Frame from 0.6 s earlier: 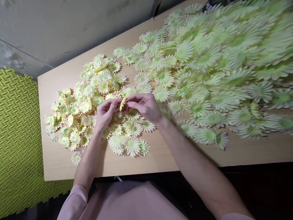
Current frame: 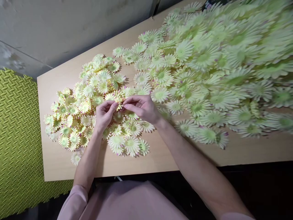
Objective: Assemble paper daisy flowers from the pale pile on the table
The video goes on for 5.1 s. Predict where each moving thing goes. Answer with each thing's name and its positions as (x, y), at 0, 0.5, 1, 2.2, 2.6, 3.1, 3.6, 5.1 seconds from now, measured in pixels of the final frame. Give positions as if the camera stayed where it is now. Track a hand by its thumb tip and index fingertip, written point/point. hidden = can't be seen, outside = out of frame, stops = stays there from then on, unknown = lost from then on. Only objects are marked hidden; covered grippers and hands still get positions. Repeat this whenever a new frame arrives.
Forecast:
stack of pale paper daisies: (119, 103) (111, 98) (119, 103) (114, 99) (119, 102) (114, 98) (119, 101) (120, 101)
left hand: (118, 104)/(118, 106) (105, 100)/(107, 104) (117, 104)/(117, 106) (112, 102)/(112, 104) (117, 104)/(117, 106) (110, 101)/(111, 104) (118, 103)/(117, 105) (118, 104)/(118, 106)
right hand: (123, 107)/(122, 107) (165, 76)/(153, 85) (123, 105)/(122, 107) (162, 77)/(153, 87) (121, 105)/(121, 105) (160, 76)/(152, 84) (122, 105)/(121, 106) (122, 105)/(122, 107)

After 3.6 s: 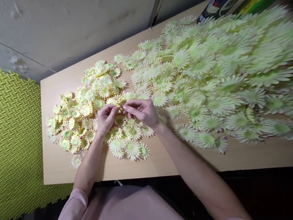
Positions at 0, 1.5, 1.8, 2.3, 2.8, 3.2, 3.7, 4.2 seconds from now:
right hand: (123, 109)/(122, 110) (123, 108)/(123, 110) (124, 107)/(123, 109) (152, 85)/(148, 90) (123, 110)/(122, 109) (124, 110)/(122, 109) (160, 83)/(155, 87) (124, 111)/(123, 111)

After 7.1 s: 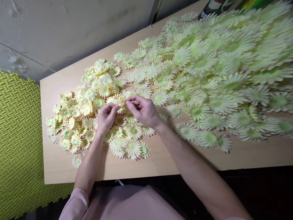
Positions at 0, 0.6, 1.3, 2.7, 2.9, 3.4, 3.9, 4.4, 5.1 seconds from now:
right hand: (125, 105)/(125, 106) (129, 103)/(128, 105) (124, 107)/(122, 108) (164, 80)/(160, 87) (137, 96)/(138, 102) (124, 107)/(123, 108) (136, 98)/(137, 99) (131, 102)/(130, 104) (124, 108)/(122, 108)

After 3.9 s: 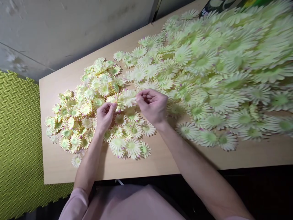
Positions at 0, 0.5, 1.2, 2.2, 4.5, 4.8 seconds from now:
right hand: (136, 97)/(137, 98) (131, 102)/(130, 104) (124, 108)/(122, 107) (124, 107)/(124, 108) unknown

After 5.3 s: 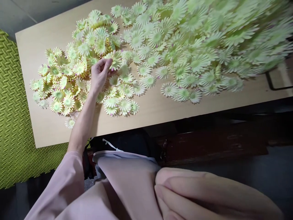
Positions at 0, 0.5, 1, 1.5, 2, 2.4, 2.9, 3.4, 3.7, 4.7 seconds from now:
stack of pale paper daisies: (115, 60) (114, 62) (113, 62) (116, 56) (117, 58) (117, 59) (114, 54) (116, 57) (116, 58) (115, 54)
left hand: (111, 59)/(112, 66) (112, 60)/(111, 69) (110, 59)/(112, 67) (116, 52)/(116, 60) (117, 53)/(116, 64) (116, 53)/(116, 64) (111, 51)/(110, 65) (114, 53)/(113, 66) stops

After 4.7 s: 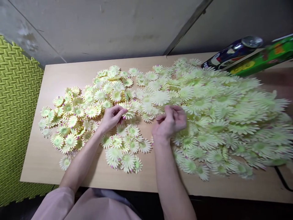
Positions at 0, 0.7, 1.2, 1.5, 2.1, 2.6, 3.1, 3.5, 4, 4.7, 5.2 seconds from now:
pale paper daisy: hidden hidden (141, 108) (159, 97) hidden hidden hidden hidden hidden hidden hidden
right hand: (164, 106)/(168, 110) (133, 115)/(137, 111) (148, 109)/(156, 110) (151, 108)/(159, 111) (132, 114)/(137, 112) (132, 114)/(136, 112) (133, 114)/(137, 112) (133, 114)/(136, 112) (137, 112)/(142, 111) (133, 114)/(138, 111) (132, 114)/(137, 111)

